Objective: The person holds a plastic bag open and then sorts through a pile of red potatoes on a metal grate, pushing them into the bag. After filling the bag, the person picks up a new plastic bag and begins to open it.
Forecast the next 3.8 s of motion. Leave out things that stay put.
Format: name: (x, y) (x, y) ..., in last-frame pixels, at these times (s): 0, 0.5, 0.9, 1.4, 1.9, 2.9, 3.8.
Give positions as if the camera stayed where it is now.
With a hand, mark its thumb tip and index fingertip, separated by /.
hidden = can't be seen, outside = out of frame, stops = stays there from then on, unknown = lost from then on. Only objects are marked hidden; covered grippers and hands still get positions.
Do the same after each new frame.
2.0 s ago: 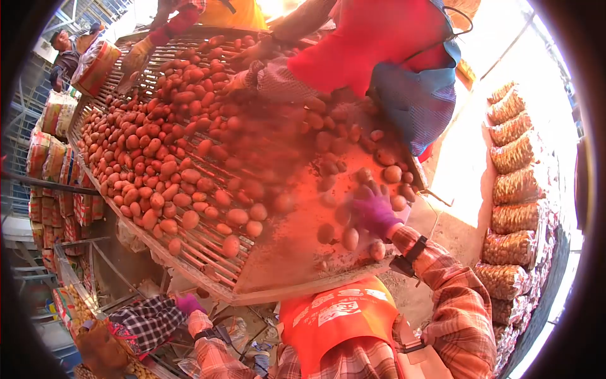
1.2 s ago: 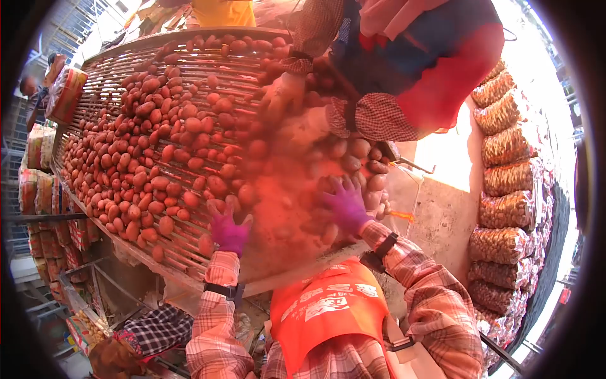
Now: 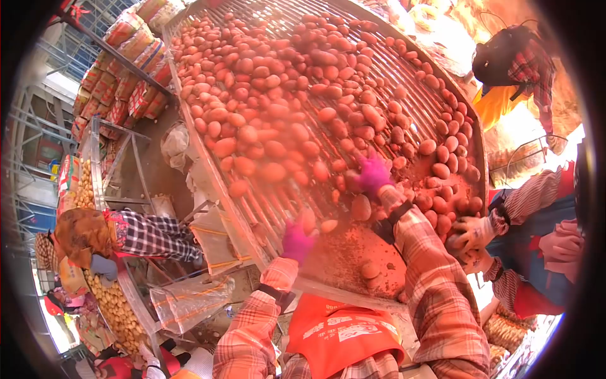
pile of red potatoes: (294, 109) (353, 124) (369, 126) (342, 113) (350, 119) (247, 103) (281, 112)
left hand: (318, 235)/(301, 208) (374, 264)/(373, 240) (426, 289)/(434, 266) (347, 293)/(347, 264) (391, 294)/(395, 269) (229, 149)/(224, 145) (313, 190)/(300, 170)
right hand: (350, 175)/(358, 152) (396, 264)/(402, 251) (440, 284)/(447, 276) (428, 204)/(437, 190) (429, 286)/(434, 278) (305, 137)/(306, 118) (306, 177)/(306, 161)

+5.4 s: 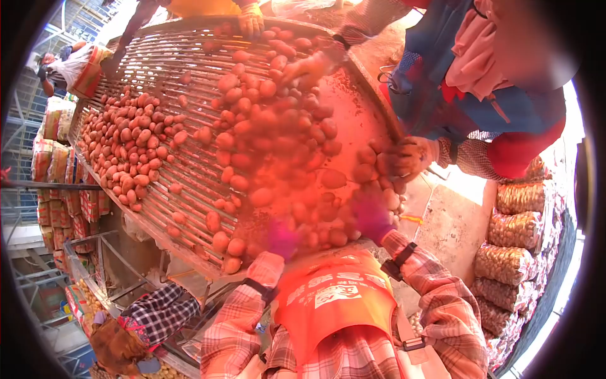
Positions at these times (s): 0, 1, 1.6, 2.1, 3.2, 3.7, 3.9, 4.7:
pile of red potatoes: (256, 142) (229, 134) (219, 137) (199, 146) (201, 141) (233, 153) (232, 140) (225, 134)
left hand: (306, 234)/(291, 211) (252, 244)/(228, 234) (344, 212)/(340, 200) (217, 223)/(197, 218) (226, 170)/(218, 158) (204, 240)/(197, 233) (180, 262)/(170, 261) (259, 187)/(244, 172)
right hand: (347, 219)/(352, 207) (322, 202)/(321, 195) (361, 232)/(360, 215) (268, 150)/(260, 132) (336, 195)/(331, 183) (277, 249)/(265, 237) (307, 224)/(306, 214) (250, 138)/(242, 123)

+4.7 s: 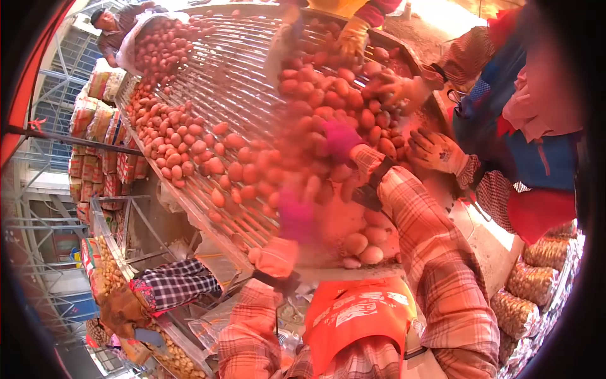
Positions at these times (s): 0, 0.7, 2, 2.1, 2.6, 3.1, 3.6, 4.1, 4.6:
pile of red potatoes: (294, 133) (222, 130) (247, 120) (245, 118) (274, 126) (244, 126) (222, 132) (195, 135) (205, 129)
left hand: (319, 194)/(308, 176) (308, 193)/(290, 173) (322, 252)/(306, 226) (330, 265)/(316, 239) (406, 248)/(404, 225) (263, 208)/(242, 202) (228, 191)/(216, 186) (268, 192)/(250, 181) (334, 221)/(319, 199)
right hand: (318, 143)/(313, 125) (303, 156)/(304, 138) (354, 263)/(347, 251) (350, 266)/(341, 256) (411, 249)/(412, 230) (360, 218)/(370, 195) (260, 137)/(253, 123) (279, 157)/(271, 145) (370, 208)/(361, 191)

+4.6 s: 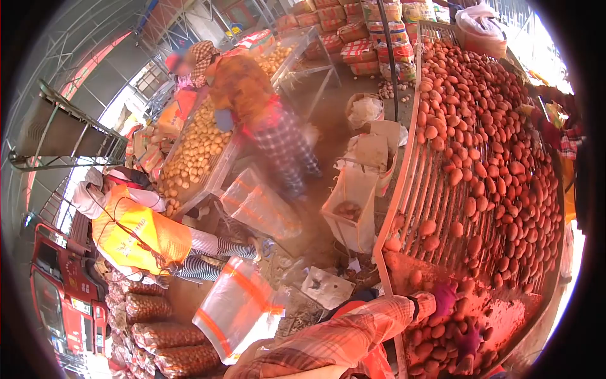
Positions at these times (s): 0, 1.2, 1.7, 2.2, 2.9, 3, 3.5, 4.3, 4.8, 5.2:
pile of red potatoes: (492, 166) (492, 182) (529, 224) (524, 186) (491, 144) (487, 143) (483, 149) (512, 195) (517, 206) (507, 221)
left hand: (448, 311)/(461, 292) (427, 324)/(436, 312) (436, 372)/(449, 363) (462, 305)/(473, 291) (451, 173)/(450, 158) (460, 166)/(459, 149) (464, 175)/(464, 150) (446, 254)/(453, 239) (414, 217)/(416, 219) (308, 224)/(314, 201)
right hand: (455, 333)/(465, 320) (437, 328)/(449, 320) outside (454, 362)/(463, 361) (488, 200)/(493, 188) (489, 189)/(496, 176) (476, 175)/(482, 162) (451, 303)/(459, 296) (469, 316)/(482, 305) (496, 286)/(511, 281)

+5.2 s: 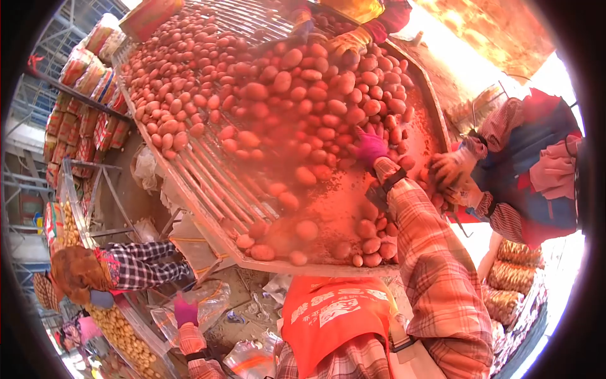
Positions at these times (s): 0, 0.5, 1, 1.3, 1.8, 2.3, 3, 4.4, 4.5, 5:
pile of red potatoes: (289, 104) (339, 154) (348, 152) (335, 150) (326, 147) (360, 149) (316, 135) (361, 152) (365, 152) (360, 147)
left hand: (201, 303)/(183, 288) (287, 246)/(269, 220) (363, 251)/(355, 225) (382, 255)/(380, 231) (276, 241)/(257, 224) (338, 245)/(321, 224) (293, 206)/(274, 195) (378, 232)/(373, 212) (386, 234)/(383, 216) (366, 222)/(364, 198)
right hand: (350, 147)/(358, 124) (397, 227)/(402, 211) (380, 264)/(382, 246) (410, 239)/(412, 224) (366, 241)/(366, 221) (411, 248)/(420, 232) (381, 219)/(384, 202) (407, 240)/(414, 227) (413, 243)/(421, 232) (411, 208)/(415, 190)

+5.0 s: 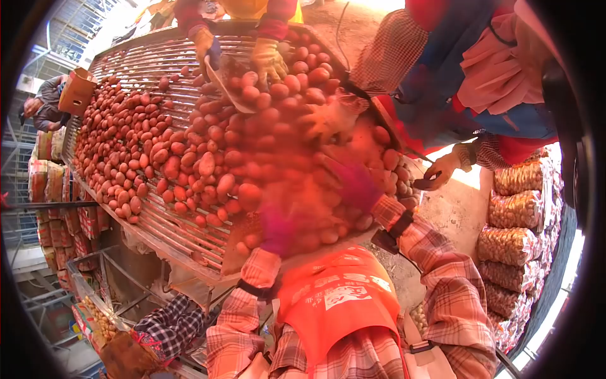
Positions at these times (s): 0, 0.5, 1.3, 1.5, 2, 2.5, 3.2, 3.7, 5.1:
pile of red potatoes: (223, 152) (225, 155) (260, 151) (255, 147) (277, 156) (347, 188) stops
clear plastic bag with orange stripes: hidden hidden hidden hidden hidden (353, 374) outside outside outside
left hand: (296, 207)/(281, 185) (286, 257)/(259, 237) (361, 202)/(356, 182) (388, 206)/(384, 185) (370, 237)/(383, 219) (349, 229)/(354, 223) (358, 309)/(367, 304) (358, 327)/(362, 323) (369, 301)/(373, 294)
right hand: (329, 174)/(323, 155) (309, 189)/(308, 162) (373, 233)/(379, 215) (383, 220)/(393, 203) (399, 248)/(406, 240) (342, 350)/(341, 354) (329, 350)/(336, 362) (329, 364)/(334, 369) (342, 367)/outside

